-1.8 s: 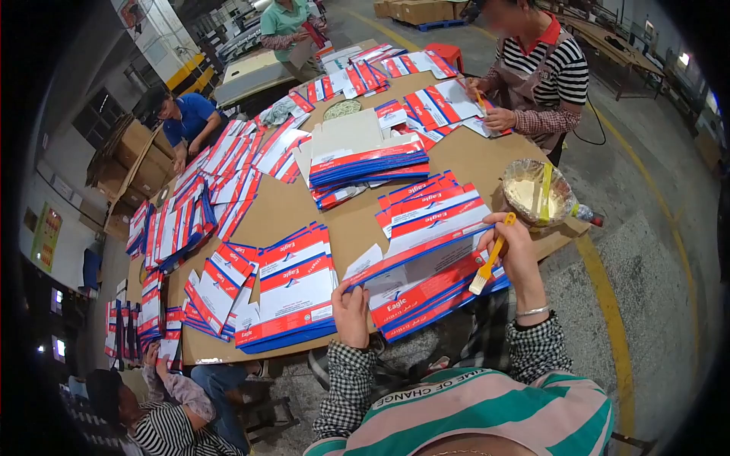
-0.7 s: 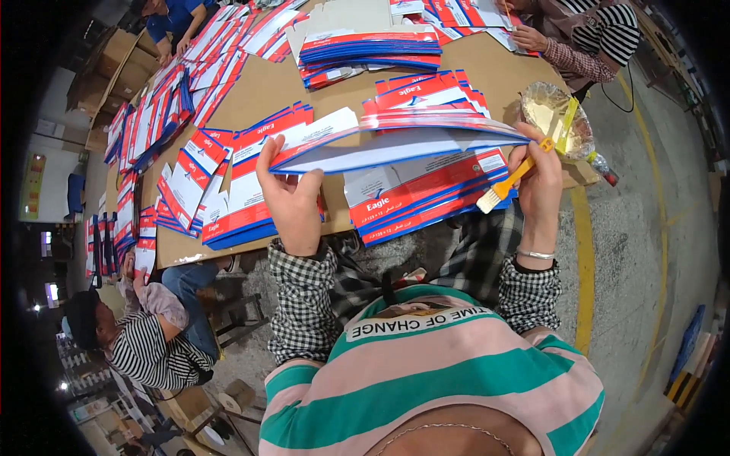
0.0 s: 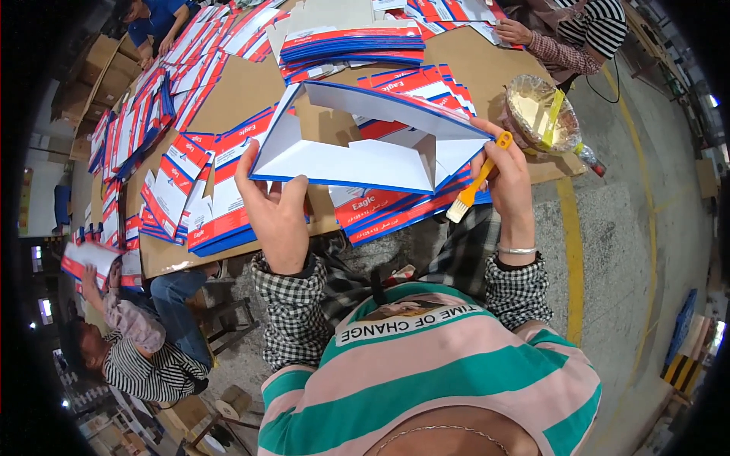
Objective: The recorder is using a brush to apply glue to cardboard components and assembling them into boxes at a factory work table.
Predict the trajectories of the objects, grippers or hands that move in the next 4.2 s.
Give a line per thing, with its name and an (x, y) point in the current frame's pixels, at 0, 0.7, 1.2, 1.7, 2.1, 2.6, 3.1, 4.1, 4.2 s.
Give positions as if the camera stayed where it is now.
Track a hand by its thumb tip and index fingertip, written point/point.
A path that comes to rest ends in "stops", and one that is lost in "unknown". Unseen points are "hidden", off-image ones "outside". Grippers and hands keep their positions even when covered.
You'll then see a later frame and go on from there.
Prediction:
yellow glue brush: (478, 181) (465, 183) (472, 183) (470, 187) (476, 183) (481, 181) (495, 185) (391, 179) (389, 178)
red, white and blue Eagle carton: (374, 137) (341, 149) (326, 147) (333, 156) (334, 157) (350, 151) (372, 165) (385, 154) (385, 154)
left hand: (301, 177)/(257, 143) (255, 172)/(231, 162) (266, 181)/(220, 154) (247, 173)/(233, 165) (251, 176)/(236, 163) (267, 175)/(260, 156) (300, 191)/(294, 180) (338, 189)/(325, 180) (338, 189)/(325, 180)
right hand: (492, 142)/(473, 124) (476, 145)/(456, 135) (483, 144)/(464, 135) (482, 145)/(462, 136) (488, 144)/(469, 135) (495, 142)/(477, 134) (502, 145)/(487, 133) (392, 164)/(394, 168) (391, 164)/(392, 168)

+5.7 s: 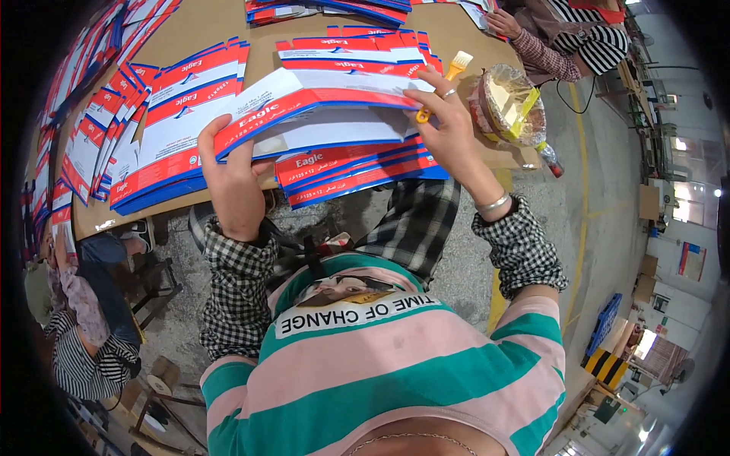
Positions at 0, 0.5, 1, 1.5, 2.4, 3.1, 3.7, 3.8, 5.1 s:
yellow glue brush: (445, 83) (435, 69) (452, 96) (455, 98) (458, 96) (404, 95) (395, 101) (408, 104) (528, 16)
red, white and blue Eagle carton: (325, 108) (282, 105) (328, 65) (370, 41) (435, 13) (446, 16) (445, 26) (438, 26) (466, 31)
left hand: (255, 154)/(255, 124) (391, 136)/(393, 138) (376, 114)/(391, 114) (363, 97)/(382, 90) (365, 86)/(379, 76) (344, 90)/(347, 85) (341, 91)/(343, 87) (340, 90)/(343, 87) (408, 144)/(348, 67)
right hand: (412, 113)/(408, 94) (401, 94)/(395, 81) (424, 75)/(427, 62) (430, 74)/(429, 68) (443, 78)/(447, 62) (421, 100)/(411, 118) (397, 98)/(387, 115) (401, 103)/(395, 122) (496, 20)/(489, 5)

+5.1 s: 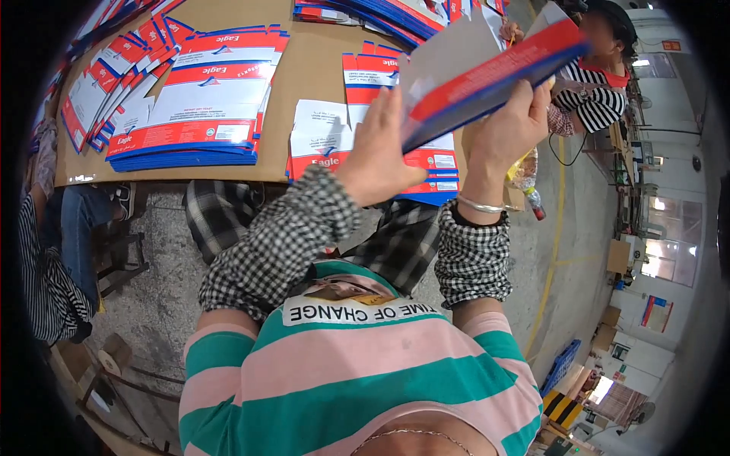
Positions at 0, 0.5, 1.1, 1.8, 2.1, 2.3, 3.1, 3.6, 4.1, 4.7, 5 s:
yellow glue brush: (551, 82) (547, 77) (545, 176) (541, 173) (537, 172) (542, 179) hidden hidden hidden (537, 166) (535, 163)
red, white and blue Eagle carton: (485, 78) (432, 105) (380, 124) (206, 92) (200, 95) stops
left hand: (422, 167)/(388, 87) (364, 91)/(365, 86) (324, 96)/(321, 106) (144, 139)/(145, 140) (145, 137)/(146, 144) (149, 140)/(147, 154) (365, 162)/(350, 121) (360, 152)/(340, 116) (349, 150)/(338, 119) (330, 152)/(324, 128) (322, 152)/(318, 130)
right hand: (526, 80)/(522, 65) (541, 78)/(538, 51) (569, 168)/(565, 140) (560, 161)/(555, 137) (556, 160)/(548, 136) (558, 162)/(550, 139) (449, 80)/(436, 61) (419, 36)/(401, 29) (507, 76)/(485, 66) (551, 167)/(543, 156) (535, 137)/(524, 130)

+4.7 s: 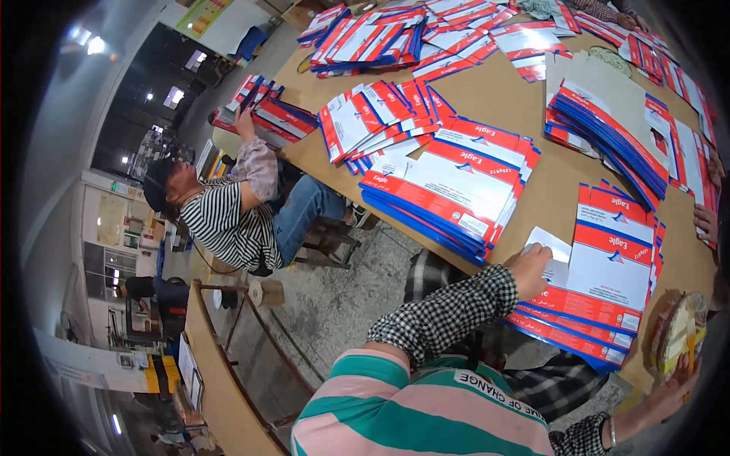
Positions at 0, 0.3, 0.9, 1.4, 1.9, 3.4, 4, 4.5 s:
yellow glue brush: (689, 367) (688, 365) (684, 360) (674, 385) (672, 395) (685, 342) (684, 349) (603, 303)
left hand: (543, 284)/(547, 258) (538, 278)/(543, 257) (546, 277)/(552, 252) (539, 278)/(542, 254) (542, 264)/(543, 253) (545, 263)/(543, 260) (553, 249)/(539, 258) (544, 257)/(549, 252)

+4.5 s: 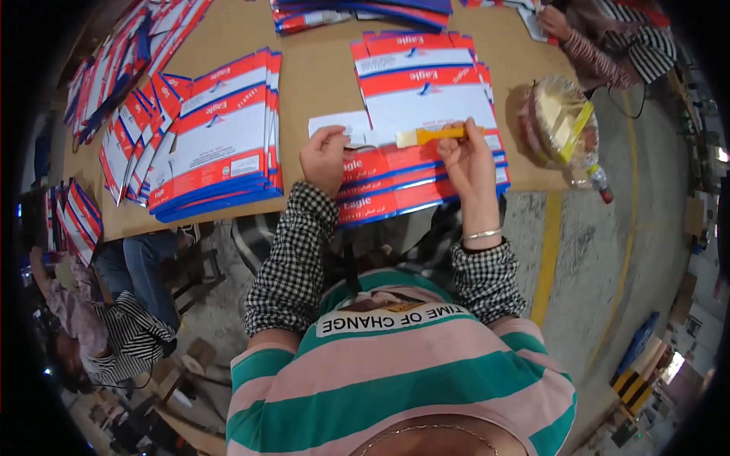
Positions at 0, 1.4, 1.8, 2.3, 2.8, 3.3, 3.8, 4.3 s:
yellow glue brush: (436, 135) (407, 132) (408, 130) (406, 131) (403, 130) (400, 129) (404, 128) (413, 129)
left hand: (341, 138)/(345, 130) (330, 160)/(330, 148) stops
right hand: (473, 120)/(458, 125) (424, 109)/(415, 118) (427, 109)/(417, 118) (424, 114)/(412, 123) (417, 120)/(410, 127) (414, 120)/(407, 128) (419, 119)/(410, 127) (430, 112)/(418, 120)

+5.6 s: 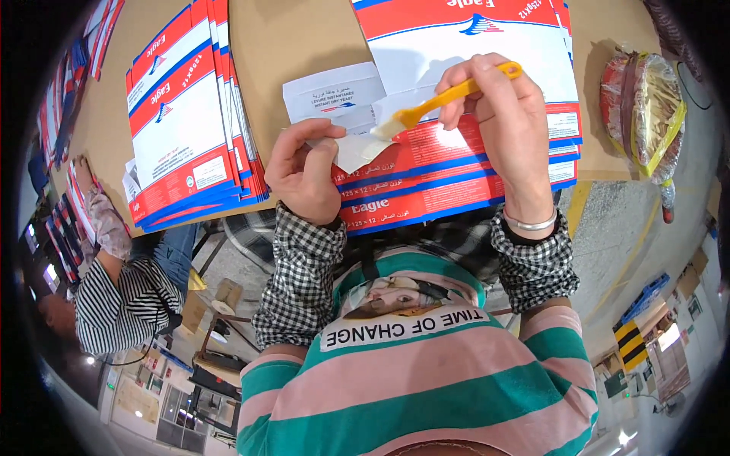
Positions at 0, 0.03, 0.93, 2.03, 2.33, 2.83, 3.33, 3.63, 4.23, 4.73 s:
yellow glue brush: (443, 99) (441, 105) (437, 115) (609, 199) (638, 205) (706, 269) (702, 239) (697, 251) (693, 239) (683, 228)
red, white and blue Eagle carton: (462, 66) (462, 66) (462, 66) (462, 66) (444, 78) (196, 68) (131, 103) (172, 82) (172, 83) (170, 88)
left hand: (324, 142)/(324, 121) (324, 142)/(324, 121) (328, 136)/(327, 116) (395, 185)/(371, 146) (356, 188)/(356, 166) (115, 206)/(97, 195) (121, 201)/(104, 192) (154, 176)/(147, 159) (244, 90)/(206, 68) (234, 85)/(212, 94)
right hand: (491, 59)/(465, 76) (488, 62)/(462, 80) (477, 82)/(450, 97) (660, 215)/(638, 204) (685, 237)/(669, 219) (708, 319)/(710, 307) (714, 307)/(716, 279) (713, 305)/(712, 283) (716, 301)/(712, 282) (708, 279)/(701, 260)

